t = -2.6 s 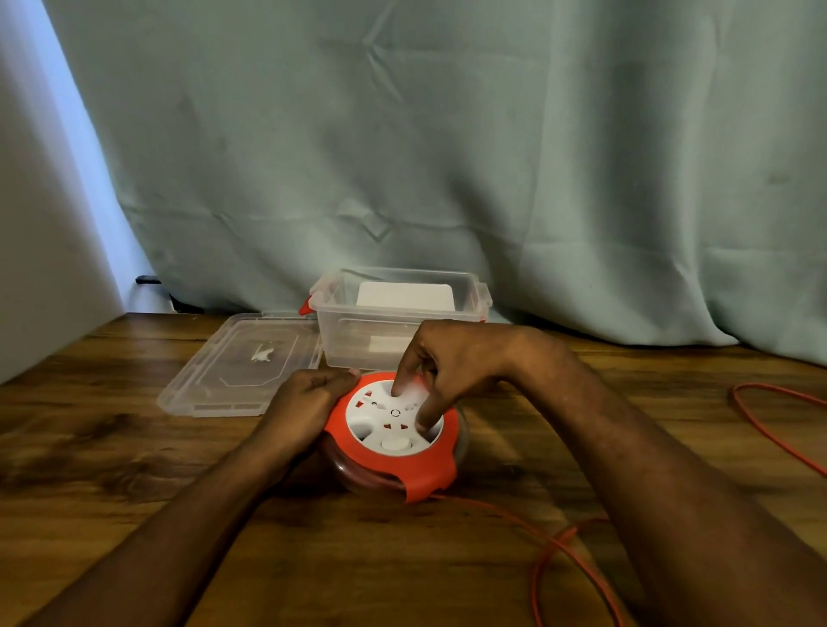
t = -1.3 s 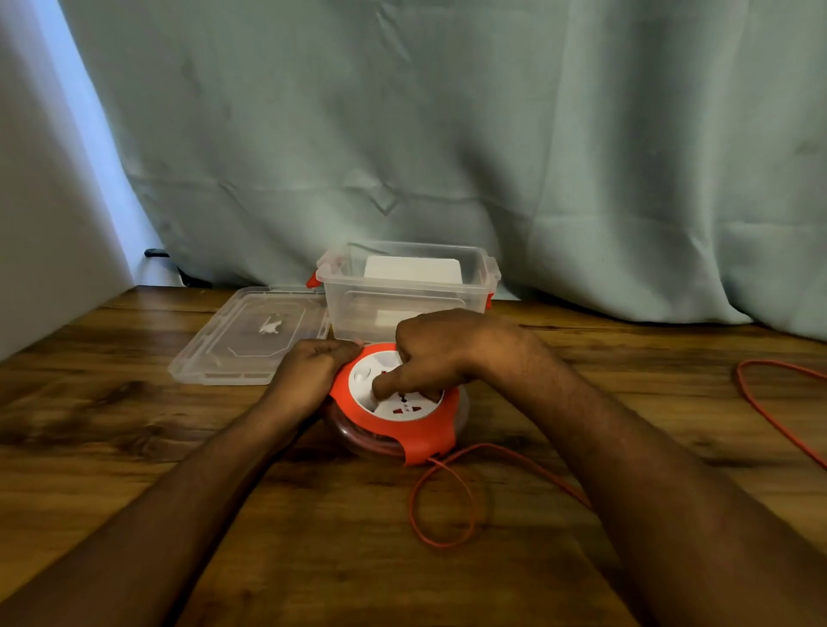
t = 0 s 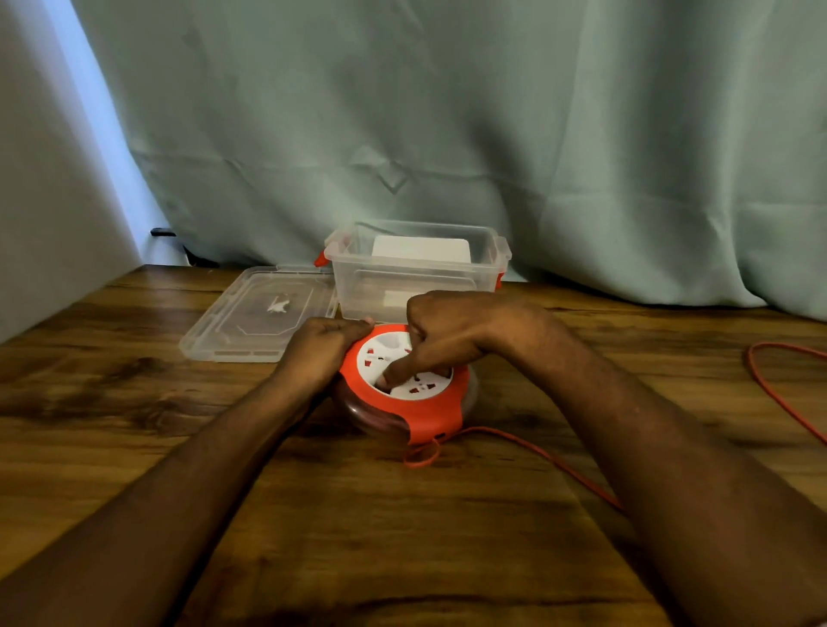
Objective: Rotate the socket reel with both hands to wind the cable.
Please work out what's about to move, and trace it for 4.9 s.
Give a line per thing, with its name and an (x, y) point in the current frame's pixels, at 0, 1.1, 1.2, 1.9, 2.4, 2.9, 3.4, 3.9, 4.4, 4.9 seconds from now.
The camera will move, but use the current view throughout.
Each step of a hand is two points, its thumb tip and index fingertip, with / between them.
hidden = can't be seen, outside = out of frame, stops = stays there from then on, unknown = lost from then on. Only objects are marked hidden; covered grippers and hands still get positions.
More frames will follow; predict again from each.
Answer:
orange and white extension cord reel: (404, 379) (361, 306) (358, 301) (390, 363) (400, 379) (397, 376) (401, 382) (402, 385) stops
left hand: (368, 316)/(380, 334) (317, 278)/(323, 276) (306, 276)/(312, 274) (354, 315)/(361, 311) (367, 322)/(377, 333) (363, 319)/(376, 331) (367, 325)/(380, 340) (368, 324)/(380, 340) (370, 323)/(384, 336) (373, 324)/(387, 334)
right hand: (374, 378)/(411, 354) (407, 317)/(436, 338) (423, 364)/(425, 370) (497, 378)/(488, 371) (426, 375)/(392, 341) (384, 385)/(423, 347) (428, 362)/(390, 336) (418, 375)/(387, 342) (386, 397)/(413, 346) (428, 366)/(391, 339)

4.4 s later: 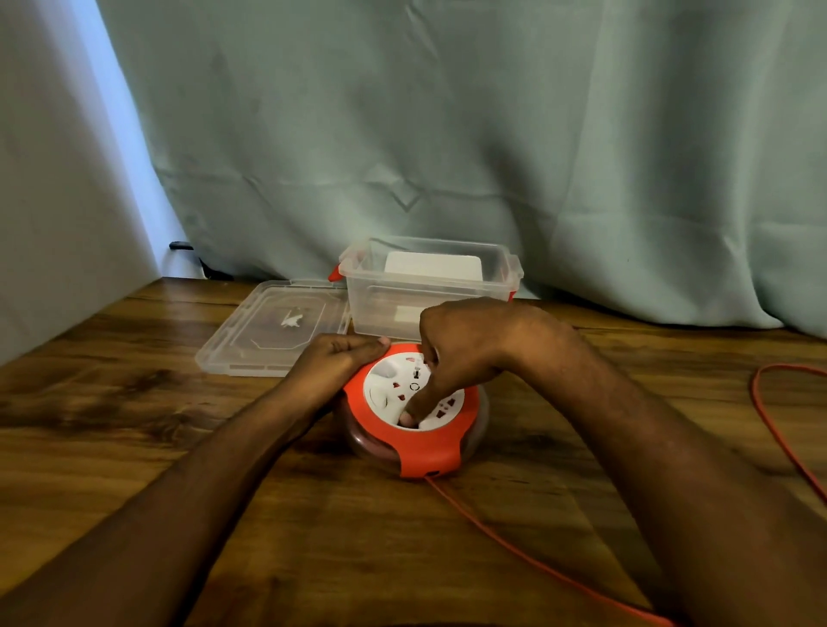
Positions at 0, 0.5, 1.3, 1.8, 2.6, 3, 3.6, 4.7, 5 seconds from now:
orange and white extension cord reel: (415, 405) (418, 407) (419, 409) (417, 398) (412, 405) (416, 416) (411, 422) (419, 420) (424, 415)
left hand: (384, 340)/(397, 353) (387, 341)/(400, 352) (384, 341)/(399, 352) (378, 339)/(393, 344) (381, 339)/(394, 350) (385, 343)/(402, 361) (387, 345)/(402, 367) (392, 351)/(407, 335) (389, 344)/(403, 321)
right hand: (400, 416)/(427, 364) (441, 385)/(405, 357) (429, 409)/(416, 371) (428, 377)/(405, 357) (400, 417)/(435, 391) (444, 390)/(404, 362) (442, 401)/(388, 377) (443, 387)/(405, 367) (456, 396)/(400, 371)

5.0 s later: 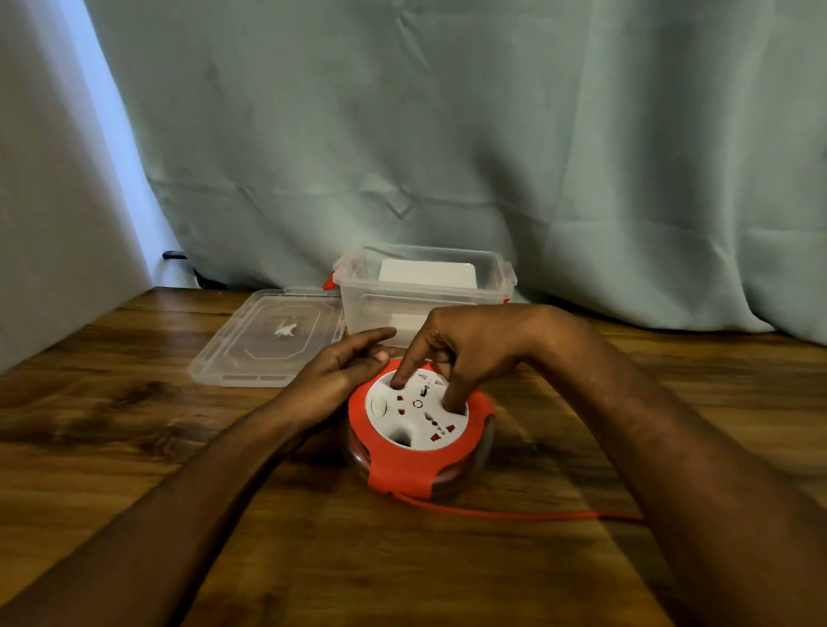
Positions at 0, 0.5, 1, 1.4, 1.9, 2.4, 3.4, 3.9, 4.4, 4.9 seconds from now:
orange and white extension cord reel: (419, 424) (408, 420) (408, 418) (409, 420) (411, 437) (435, 450) (436, 453) (435, 454) (436, 463) (433, 438)
left hand: (383, 353)/(398, 330) (368, 346)/(383, 323) (370, 346)/(385, 336) (374, 351)/(391, 346) (388, 364)/(406, 356) (407, 368)/(434, 350) (405, 371)/(430, 355) (407, 371)/(432, 358) (410, 373)/(404, 310) (392, 357)/(403, 316)
right hand: (450, 405)/(394, 380) (419, 419)/(395, 377) (391, 425)/(434, 391) (428, 396)/(391, 375) (433, 423)/(380, 384) (457, 459)/(410, 396) (425, 477)/(455, 400) (460, 434)/(417, 406) (461, 441)/(388, 410) (453, 453)/(431, 393)

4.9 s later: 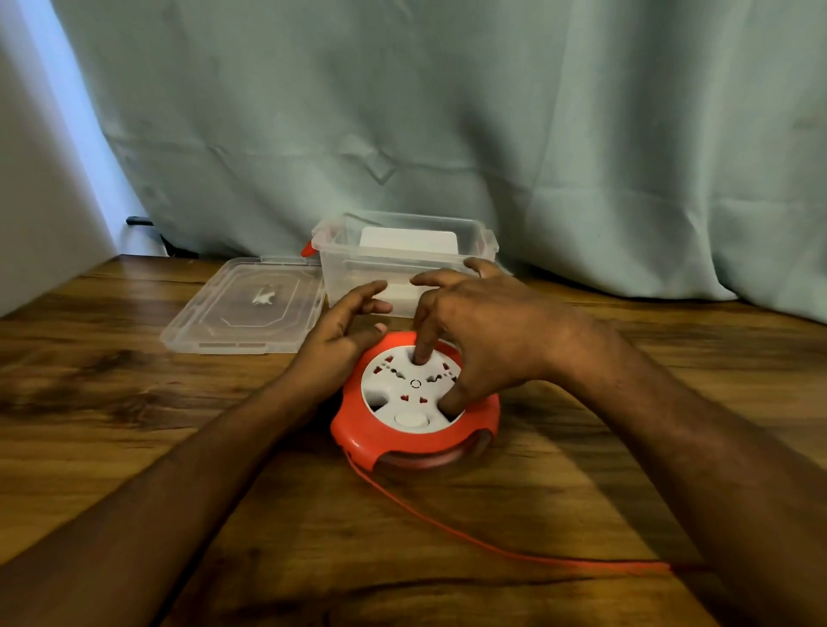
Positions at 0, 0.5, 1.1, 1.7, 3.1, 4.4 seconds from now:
orange and white extension cord reel: (416, 401) (416, 393) (417, 376) (418, 382) (421, 400) (418, 397)
left hand: (375, 323)/(385, 282) (382, 320)/(401, 343) (367, 312)/(390, 324) (369, 317)/(395, 336) (388, 321)/(404, 339) (382, 323)/(402, 335)
right hand: (436, 414)/(414, 357) (424, 406)/(416, 344) (388, 360)/(438, 339) (444, 375)/(401, 372) (371, 395)/(413, 341) (400, 417)/(398, 373)

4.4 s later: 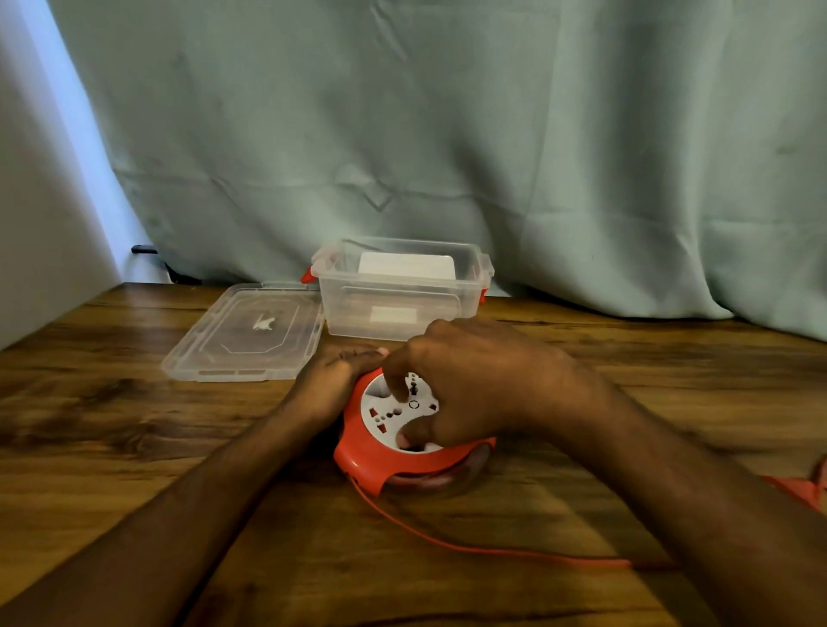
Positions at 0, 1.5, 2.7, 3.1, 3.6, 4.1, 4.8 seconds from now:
right hand: (395, 445)/(394, 399) (402, 436)/(435, 393) (439, 424)/(387, 332) (399, 432)/(435, 394) (439, 407)/(381, 362) (440, 426)/(383, 327) (382, 430)/(427, 401)

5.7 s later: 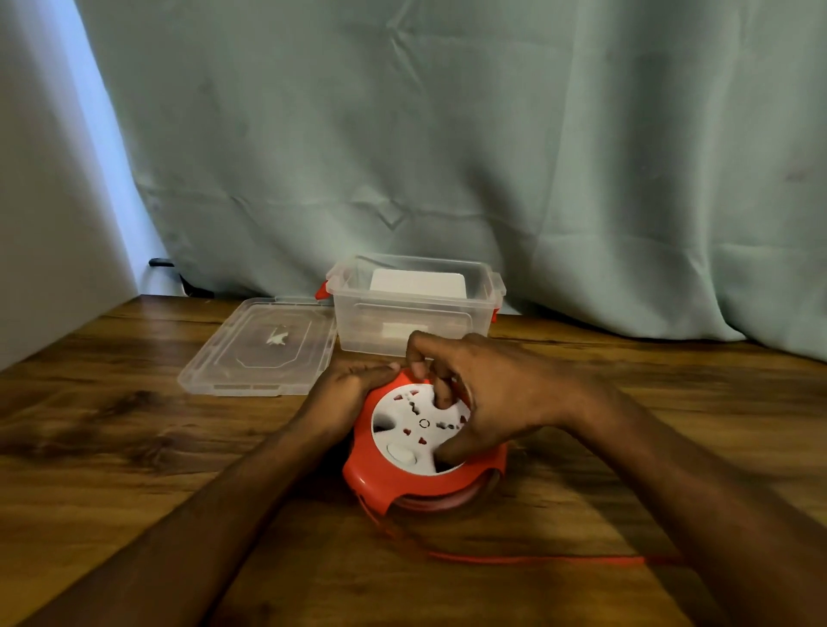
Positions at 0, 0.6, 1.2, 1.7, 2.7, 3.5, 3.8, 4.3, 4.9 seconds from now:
right hand: (432, 457)/(416, 380) (453, 419)/(405, 379) (445, 450)/(401, 355) (434, 457)/(454, 409) (454, 436)/(409, 373) (429, 460)/(459, 410) (399, 455)/(449, 426) (455, 428)/(401, 386) (421, 457)/(464, 416)

